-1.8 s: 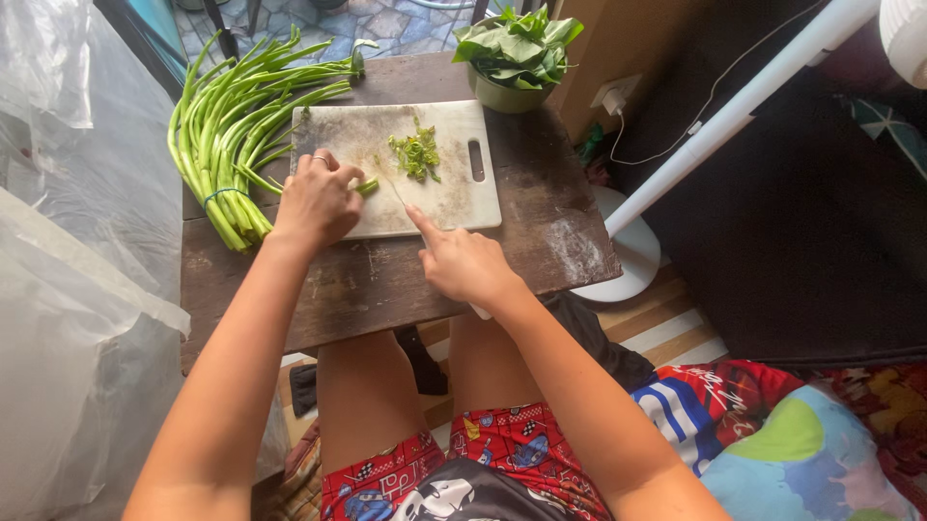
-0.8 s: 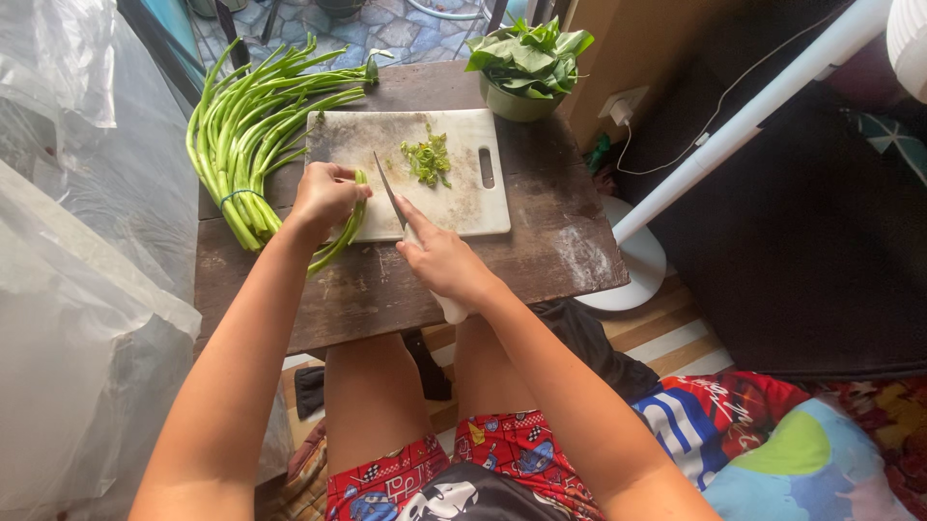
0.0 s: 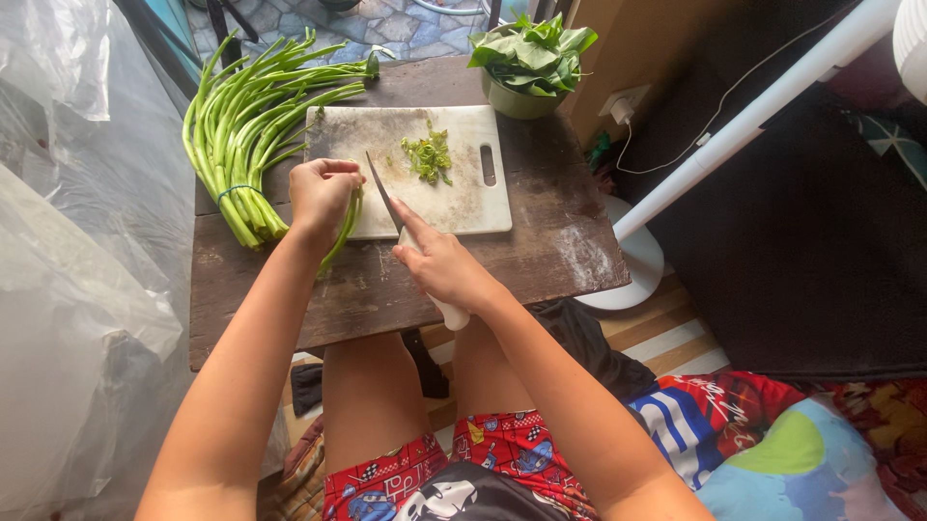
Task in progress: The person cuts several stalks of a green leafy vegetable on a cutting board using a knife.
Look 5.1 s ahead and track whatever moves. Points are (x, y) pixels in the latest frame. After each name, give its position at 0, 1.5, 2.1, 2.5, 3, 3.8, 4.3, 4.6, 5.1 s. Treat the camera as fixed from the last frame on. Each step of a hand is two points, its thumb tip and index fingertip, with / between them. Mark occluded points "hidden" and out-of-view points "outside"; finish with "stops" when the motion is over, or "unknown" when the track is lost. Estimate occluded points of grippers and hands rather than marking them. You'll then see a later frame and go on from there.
white-handled kitchen knife: (410, 242) (406, 229) (389, 196) (414, 215) (435, 207) (443, 209) (435, 217) (441, 221) (428, 215)
long thick green stalk: (346, 229) (333, 178) (333, 179) (324, 188) (288, 242) (301, 232) stops
thin green stem: hidden (351, 174) (352, 174) (334, 178) (378, 207) (390, 178) (385, 173) (388, 176) (377, 173)
left hand: (359, 175)/(356, 166) (354, 180)/(350, 175) (347, 174)/(352, 168) (335, 180)/(339, 170) (384, 199)/(389, 197) (388, 182)/(391, 172) (386, 176)/(386, 173) (383, 179)/(386, 172) (379, 179)/(382, 173)
right hand: (397, 252)/(391, 197) (426, 254)/(386, 206) (425, 212)/(374, 184) (427, 228)/(389, 186) (432, 228)/(412, 169) (439, 226)/(425, 180) (434, 230)/(415, 191) (443, 233)/(423, 194) (427, 229)/(408, 190)

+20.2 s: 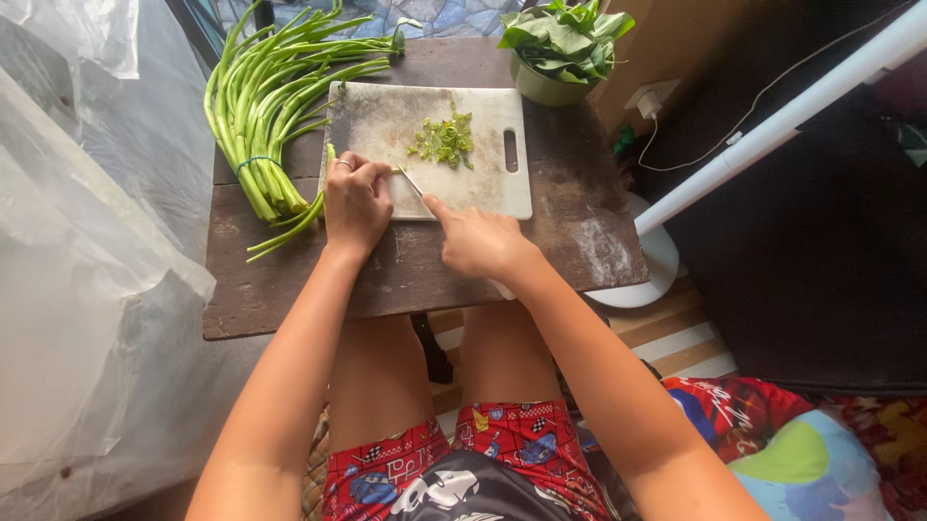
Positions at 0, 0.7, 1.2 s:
white-handled kitchen knife: (445, 223) (420, 213) (429, 215)
right hand: (457, 241)/(427, 189) (430, 237)/(411, 177) (439, 240)/(416, 184)

